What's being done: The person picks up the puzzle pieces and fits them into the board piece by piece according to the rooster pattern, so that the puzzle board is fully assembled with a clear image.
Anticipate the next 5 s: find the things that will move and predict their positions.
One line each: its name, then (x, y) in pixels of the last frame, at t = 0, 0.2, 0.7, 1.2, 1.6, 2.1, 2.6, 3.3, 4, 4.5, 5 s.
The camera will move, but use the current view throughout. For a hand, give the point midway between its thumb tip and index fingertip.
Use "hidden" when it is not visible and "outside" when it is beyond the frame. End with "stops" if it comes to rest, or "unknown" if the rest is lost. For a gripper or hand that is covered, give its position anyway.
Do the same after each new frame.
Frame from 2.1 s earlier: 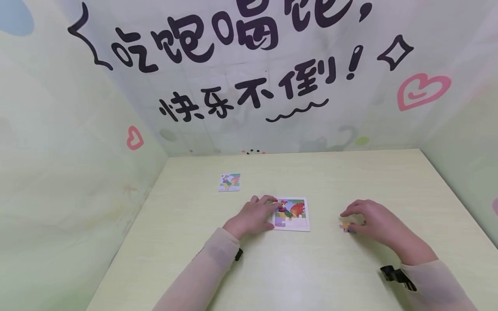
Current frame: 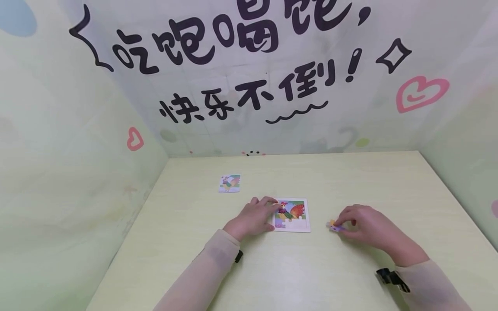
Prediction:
yellow and purple puzzle piece: (334, 226) (331, 224) (317, 223) (304, 223) (294, 224) stops
right hand: (340, 233) (338, 231) (322, 230) (308, 229) (298, 230) (294, 229) (294, 229) (294, 229) (311, 225) (328, 222) (341, 222)

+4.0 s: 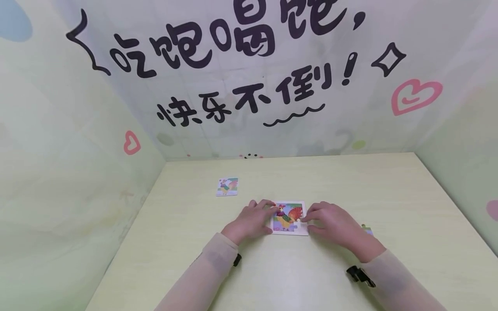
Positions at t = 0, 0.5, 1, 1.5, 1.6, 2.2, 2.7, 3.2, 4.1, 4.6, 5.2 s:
green and purple corner puzzle piece: (367, 231) (367, 231) (367, 231) (367, 231) (367, 231) (367, 231) (367, 232) (366, 233) (352, 228) (335, 226) (316, 226)
right hand: (309, 228) (326, 225) (338, 224) (351, 225) (352, 225) (362, 228) (366, 236) (369, 238) (357, 235) (341, 233) (322, 232)

